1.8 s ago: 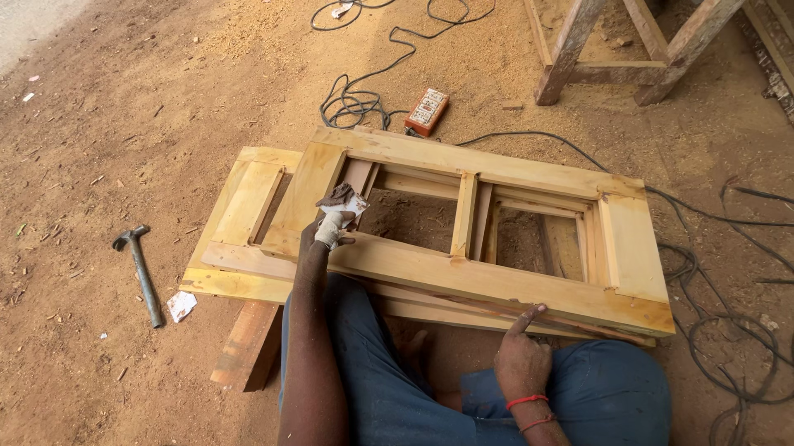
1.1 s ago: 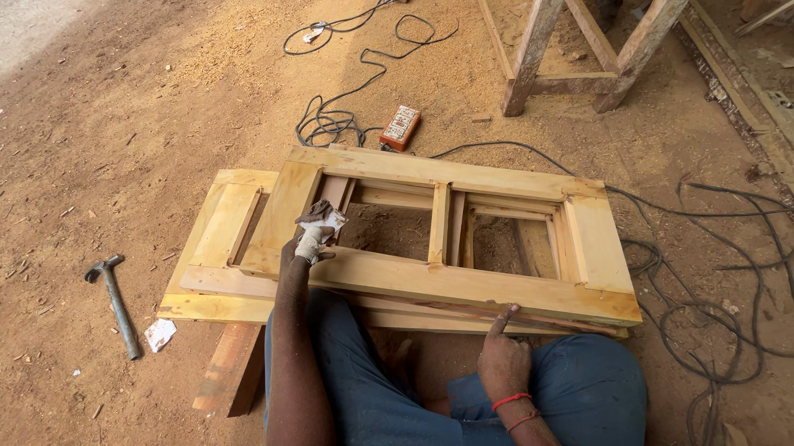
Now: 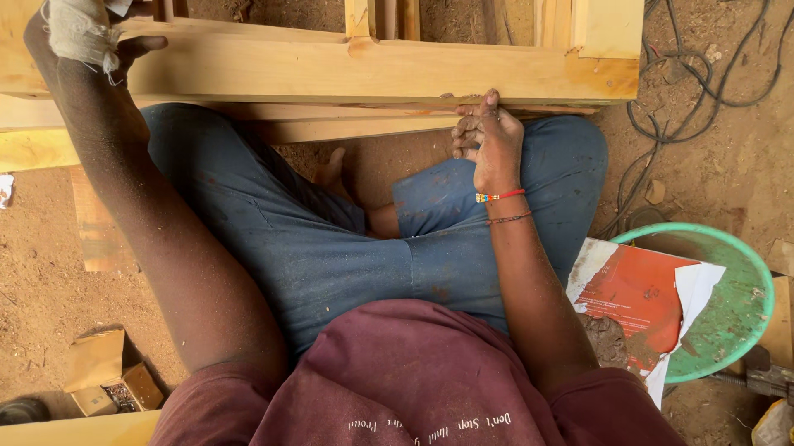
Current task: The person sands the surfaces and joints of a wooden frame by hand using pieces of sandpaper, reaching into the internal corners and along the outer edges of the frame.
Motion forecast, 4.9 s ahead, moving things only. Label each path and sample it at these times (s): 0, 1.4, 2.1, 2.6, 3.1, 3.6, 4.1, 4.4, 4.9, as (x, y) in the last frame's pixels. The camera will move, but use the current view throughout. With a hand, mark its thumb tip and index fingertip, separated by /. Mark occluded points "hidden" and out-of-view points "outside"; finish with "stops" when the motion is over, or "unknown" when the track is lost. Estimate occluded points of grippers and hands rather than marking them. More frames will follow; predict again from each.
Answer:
small white card with brown putty: (119, 5) hidden (106, 27) (96, 20) outside outside outside outside outside
left hand: (84, 13)/outside (91, 53)/(109, 45) (80, 58)/(102, 25) (87, 47)/(112, 18) (91, 31)/(108, 17) (104, 31)/(118, 11) (75, 14)/(106, 7) (59, 20)/(105, 8) (47, 17)/(103, 5)
right hand: (494, 92)/(462, 115) (505, 89)/(485, 109) (604, 55)/(568, 25) (587, 53)/(561, 22) outside outside outside outside (547, 54)/outside

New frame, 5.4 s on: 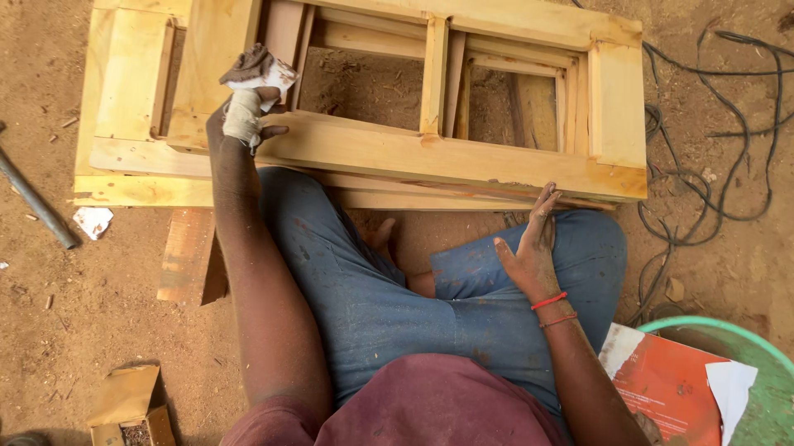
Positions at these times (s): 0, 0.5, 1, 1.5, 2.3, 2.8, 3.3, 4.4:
light wooden frame with a middle crossbar: (434, 79) (434, 79) (434, 79) (434, 79) (434, 79) (434, 79) (434, 79) (332, 76)
small white card with brown putty: (259, 71) (464, 125) (515, 158) (485, 129) (526, 183) (525, 170) (522, 163) (452, 207)
left hand: (243, 95)/(270, 92) (421, 151)/(449, 153) (421, 172)/(438, 178) (358, 117)/(368, 113) (346, 113)/(346, 107) (356, 117)/(355, 103) (372, 123)/(365, 104) (313, 3)/(330, 14)
right hand: (493, 238)/(560, 194) (475, 199)/(465, 156) (527, 184)/(523, 153) (509, 138)/(498, 124) (558, 182)/(526, 176) (537, 171)/(531, 163) (540, 166)/(534, 138) (470, 196)/(442, 182)

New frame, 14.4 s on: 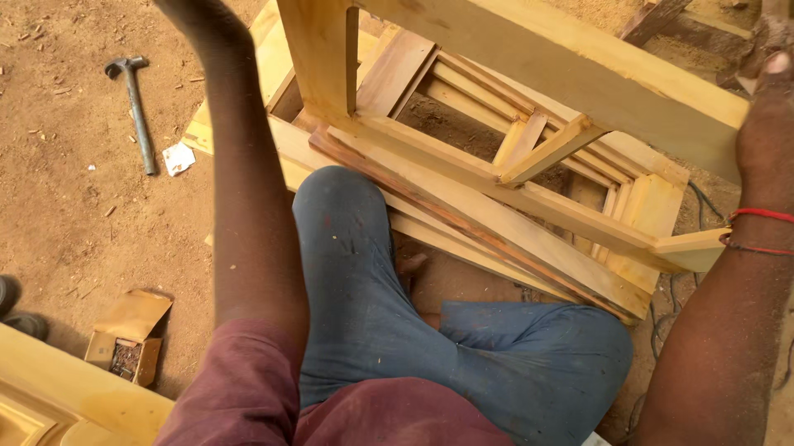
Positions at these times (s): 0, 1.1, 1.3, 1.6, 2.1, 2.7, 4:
light wooden frame with a middle crossbar: (546, 151) (569, 167) (561, 173) (575, 191) (594, 196) (599, 195) (524, 163)
small white card with brown putty: (763, 59) (719, 95) (656, 87) (626, 103) (628, 168) (671, 108) outside
left hand: outside (310, 48)/(315, 25) (316, 56)/(311, 34) (329, 63)/(317, 46) (342, 59)/(334, 47) (351, 82)/(351, 74) (366, 70)/(359, 56)
right hand: (763, 81)/(743, 98) (702, 90)/(745, 68) (649, 93)/(668, 66) (625, 121)/(648, 74) (630, 195)/(637, 165) (715, 106)/(738, 113) outside

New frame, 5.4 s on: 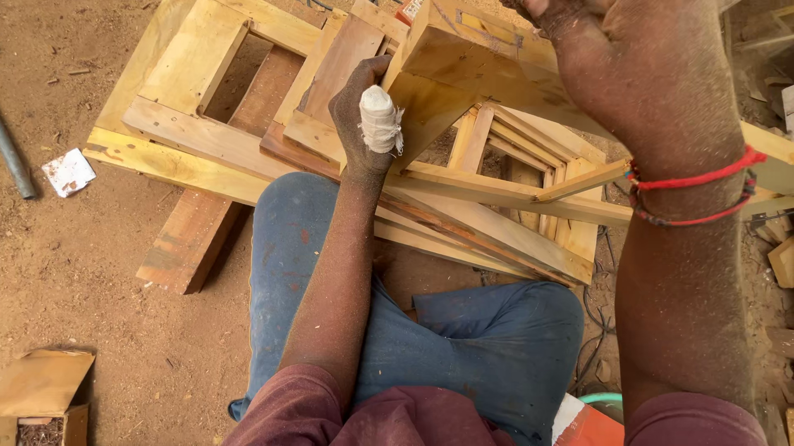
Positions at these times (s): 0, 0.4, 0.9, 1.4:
light wooden frame with a middle crossbar: (583, 181) (580, 178) (597, 160) (591, 181)
small white card with brown putty: (521, 6) (541, 64) (540, 42) (538, 19)
right hand: (555, 20)/(549, 8) (566, 70)/(553, 56) outside/(466, 13) (548, 35)/(551, 26)

